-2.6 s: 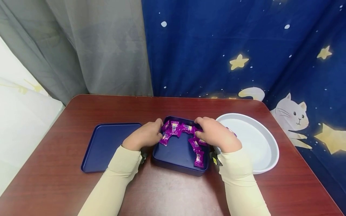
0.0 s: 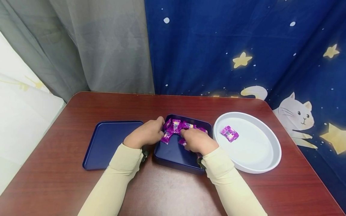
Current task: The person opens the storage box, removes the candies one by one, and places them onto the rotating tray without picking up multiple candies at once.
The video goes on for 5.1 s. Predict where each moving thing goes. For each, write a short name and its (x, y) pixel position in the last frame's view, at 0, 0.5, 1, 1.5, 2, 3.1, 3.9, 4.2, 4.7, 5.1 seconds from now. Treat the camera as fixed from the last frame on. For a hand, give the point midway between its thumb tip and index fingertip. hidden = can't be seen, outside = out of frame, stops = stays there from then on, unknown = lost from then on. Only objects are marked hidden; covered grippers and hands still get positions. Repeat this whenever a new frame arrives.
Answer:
purple wrapped candy: (183, 142) (182, 143) (181, 142) (182, 141) (183, 138) (191, 132) (212, 128) (219, 125) (230, 124) (232, 128)
right hand: (180, 143) (179, 142) (179, 141) (178, 138) (180, 137) (189, 131) (208, 124) (217, 122) (229, 120) (230, 124)

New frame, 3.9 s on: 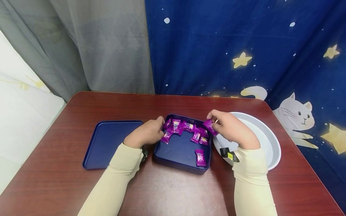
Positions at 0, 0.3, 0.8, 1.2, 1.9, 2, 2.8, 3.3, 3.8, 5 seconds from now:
purple wrapped candy: (210, 127) (218, 124) (229, 123) (231, 127) (230, 130) stops
right hand: (207, 123) (216, 121) (228, 119) (230, 123) (228, 127) (228, 127) (226, 124) (226, 123) (217, 122) (190, 127)

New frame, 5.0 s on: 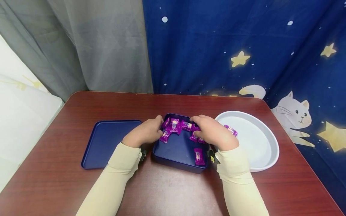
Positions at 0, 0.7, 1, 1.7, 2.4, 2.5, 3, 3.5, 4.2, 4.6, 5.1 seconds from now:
purple wrapped candy: (187, 126) (187, 126) (182, 126) (183, 131) (183, 134) (183, 135) (182, 137) (181, 135) (182, 131) (184, 129) (190, 127)
right hand: (189, 126) (181, 129) (179, 129) (180, 131) (179, 137) (180, 138) (178, 140) (177, 136) (179, 130) (182, 128) (187, 126)

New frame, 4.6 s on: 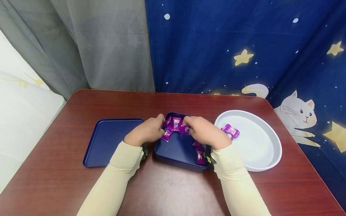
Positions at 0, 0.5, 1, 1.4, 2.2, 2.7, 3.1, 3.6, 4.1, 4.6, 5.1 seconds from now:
purple wrapped candy: (186, 128) (192, 126) (198, 125) (201, 126) (222, 123) (227, 126) (228, 128) (229, 129) (228, 129) hidden hidden
right hand: (184, 128) (189, 125) (195, 124) (200, 123) (221, 121) (225, 124) (226, 125) (228, 127) (227, 127) (223, 122) (217, 121)

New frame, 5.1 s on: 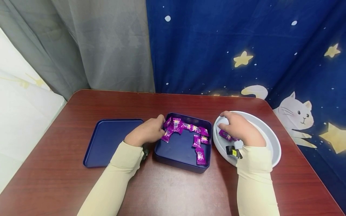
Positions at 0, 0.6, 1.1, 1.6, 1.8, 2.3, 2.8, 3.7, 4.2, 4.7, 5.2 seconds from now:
purple wrapped candy: (197, 141) (197, 141) (197, 141) hidden hidden hidden (186, 138) (186, 140) (183, 140) stops
right hand: (217, 121) (199, 127) (187, 131) (184, 133) (185, 134) (182, 138) (180, 140) (183, 142) (180, 140) (179, 138) (179, 136)

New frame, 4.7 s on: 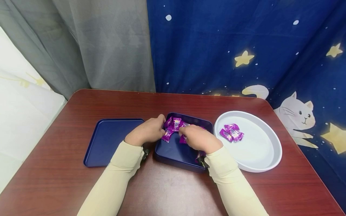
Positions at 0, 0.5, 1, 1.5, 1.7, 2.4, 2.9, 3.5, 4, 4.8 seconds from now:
purple wrapped candy: (183, 140) (184, 138) (190, 133) (199, 129) (203, 129) (216, 124) (226, 125) (228, 130) (230, 129) (231, 125)
right hand: (179, 138) (179, 136) (187, 130) (197, 126) (201, 125) (215, 123) (225, 123) (227, 128) (229, 129) (227, 123)

